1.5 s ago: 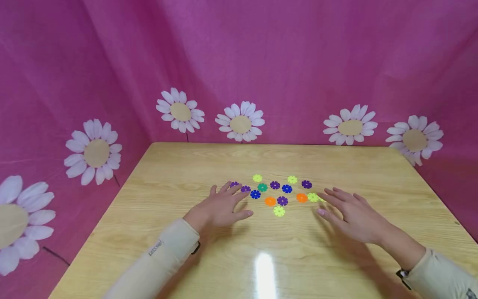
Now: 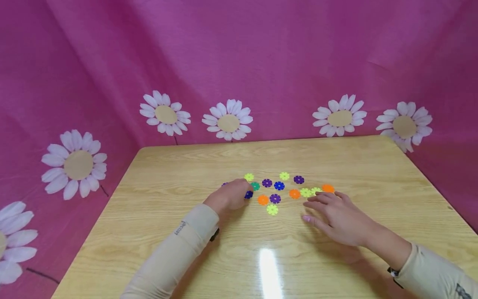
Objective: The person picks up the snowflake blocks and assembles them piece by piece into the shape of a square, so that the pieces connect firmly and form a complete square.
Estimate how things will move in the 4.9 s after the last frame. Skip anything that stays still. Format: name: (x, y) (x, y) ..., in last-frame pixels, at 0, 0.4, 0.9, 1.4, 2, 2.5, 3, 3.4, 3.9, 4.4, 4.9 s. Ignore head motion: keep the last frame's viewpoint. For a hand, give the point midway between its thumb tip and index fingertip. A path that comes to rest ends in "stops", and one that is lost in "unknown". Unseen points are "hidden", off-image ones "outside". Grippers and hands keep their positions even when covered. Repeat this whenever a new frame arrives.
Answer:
blue snowflake block: (249, 195) (249, 195) (249, 196) (251, 196) (254, 197) (253, 198) (254, 201) stops
right hand: (303, 208) (304, 210) (306, 213) (305, 214) (296, 214) (281, 214) (272, 208) (272, 207) (273, 207) (275, 206) (277, 200)

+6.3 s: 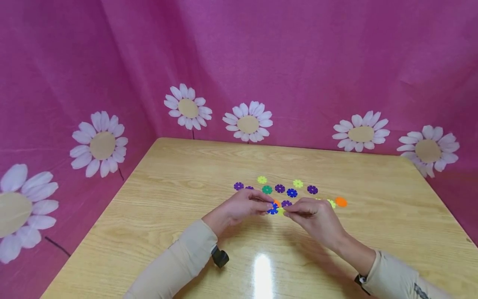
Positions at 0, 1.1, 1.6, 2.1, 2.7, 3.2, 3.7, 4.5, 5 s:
blue snowflake block: (273, 209) (273, 208) (275, 209) (271, 213) (268, 213) stops

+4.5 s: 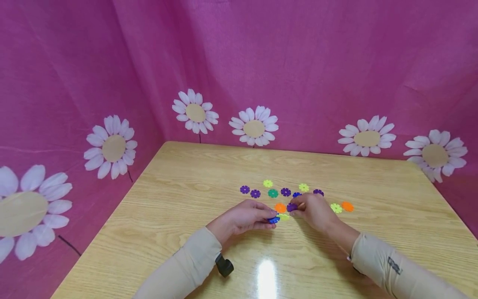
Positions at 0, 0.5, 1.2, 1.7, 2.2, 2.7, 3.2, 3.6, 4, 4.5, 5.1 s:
blue snowflake block: (274, 220) (272, 219) (272, 218) (273, 219) (273, 220) (275, 223) (275, 226) (274, 228) (269, 231) (266, 235) (264, 234)
yellow-green snowflake block: (283, 217) (281, 216) (282, 215) (282, 215) (282, 217) (283, 219) (284, 224) (283, 225) (279, 229) (275, 231) (273, 230)
purple snowflake block: (292, 208) (291, 208) (296, 215) (296, 219) (294, 219) (294, 221) (294, 225) (293, 227) (289, 228) (286, 231) (285, 231)
left hand: (278, 212) (276, 211) (276, 210) (277, 211) (277, 214) (278, 216) (279, 219) (279, 221) (282, 222) stops
right hand: (290, 208) (291, 207) (296, 212) (296, 215) (295, 214) (296, 216) (295, 220) (293, 222) (290, 224) (287, 224) (289, 214)

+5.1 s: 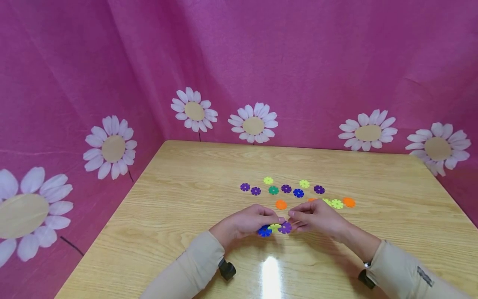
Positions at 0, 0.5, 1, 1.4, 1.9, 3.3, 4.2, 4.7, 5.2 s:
orange snowflake block: (281, 205) (281, 205) (281, 205) (280, 205) (280, 205) (282, 208) (293, 216) (294, 219) (293, 220)
right hand: (289, 211) (286, 206) (282, 203) (281, 204) (282, 204) (287, 206) (296, 211) (298, 215) (296, 216)

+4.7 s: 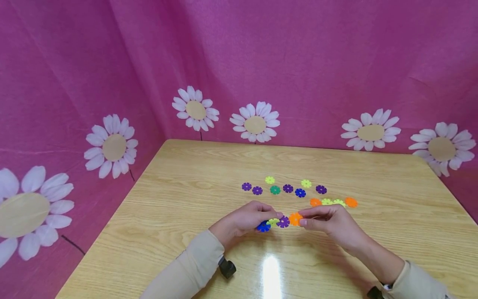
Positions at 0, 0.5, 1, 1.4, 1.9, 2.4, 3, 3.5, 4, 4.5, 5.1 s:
blue snowflake block: (264, 227) (264, 228) (263, 229) (263, 229) (263, 235) (261, 239) stops
yellow-green snowflake block: (273, 223) (273, 224) (272, 224) (272, 224) (272, 230) (269, 232) stops
purple snowflake block: (284, 222) (284, 223) (283, 224) (283, 224) (282, 227) (279, 230) stops
orange snowflake block: (296, 219) (295, 221) (293, 222) (293, 222) (291, 223) (287, 224) stops
left hand: (282, 215) (284, 215) (283, 217) (284, 217) (288, 218) (289, 221) (288, 222) (284, 223) stops
right hand: (300, 215) (298, 217) (296, 219) (295, 218) (294, 220) (291, 220) (297, 214) (307, 208) (318, 202) (314, 200) (313, 200)

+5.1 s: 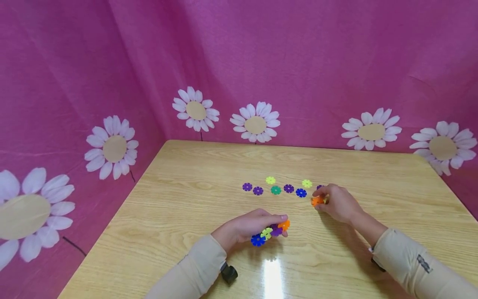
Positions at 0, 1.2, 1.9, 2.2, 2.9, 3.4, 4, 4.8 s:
orange snowflake block: (317, 201) (313, 204) (300, 217) (298, 219) (297, 223) (295, 224) stops
right hand: (314, 200) (314, 202) (303, 212) (301, 214) (299, 216) (297, 218) stops

